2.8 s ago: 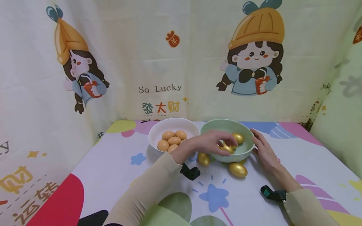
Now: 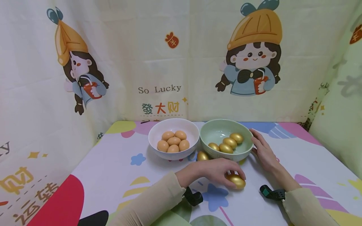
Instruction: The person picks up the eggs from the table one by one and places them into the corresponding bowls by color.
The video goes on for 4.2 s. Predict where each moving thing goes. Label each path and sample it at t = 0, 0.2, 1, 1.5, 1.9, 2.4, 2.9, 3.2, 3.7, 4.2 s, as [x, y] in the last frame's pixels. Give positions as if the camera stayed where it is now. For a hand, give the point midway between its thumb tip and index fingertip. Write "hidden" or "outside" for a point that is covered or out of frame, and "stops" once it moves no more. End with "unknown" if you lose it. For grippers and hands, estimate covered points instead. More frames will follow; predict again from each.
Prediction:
golden egg: [236, 181] [237, 182] [233, 180] [232, 163] [228, 149] [223, 143] [223, 145] [223, 146] [223, 147] [225, 149]
left hand: [241, 186] [242, 188] [238, 186] [235, 167] [231, 151] [226, 144] [225, 147] [226, 147] [225, 149] [226, 150]

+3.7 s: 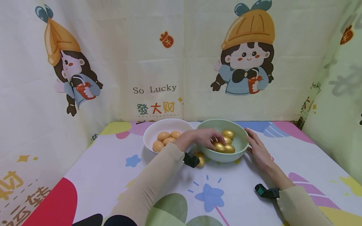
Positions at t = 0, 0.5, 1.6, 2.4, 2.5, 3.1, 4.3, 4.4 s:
left hand: [220, 148] [222, 149] [220, 145] [213, 146] [213, 147] [208, 161] [207, 167] [207, 167]

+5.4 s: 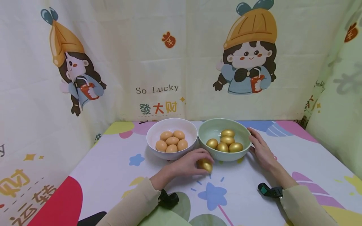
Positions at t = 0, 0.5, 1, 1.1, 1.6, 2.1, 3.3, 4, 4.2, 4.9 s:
golden egg: [205, 166] [208, 169] [207, 170] [207, 170] [211, 165] [216, 145] [215, 141] [215, 137] [214, 137] [210, 136]
left hand: [211, 170] [211, 172] [211, 173] [210, 174] [214, 168] [219, 147] [217, 143] [218, 145] [218, 145] [218, 137]

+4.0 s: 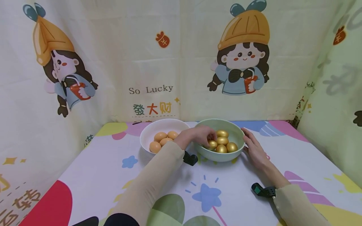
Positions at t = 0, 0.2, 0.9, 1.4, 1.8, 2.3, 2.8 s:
left hand: [212, 145] [213, 145] [212, 138] [214, 137] [213, 141] [207, 152] [182, 150]

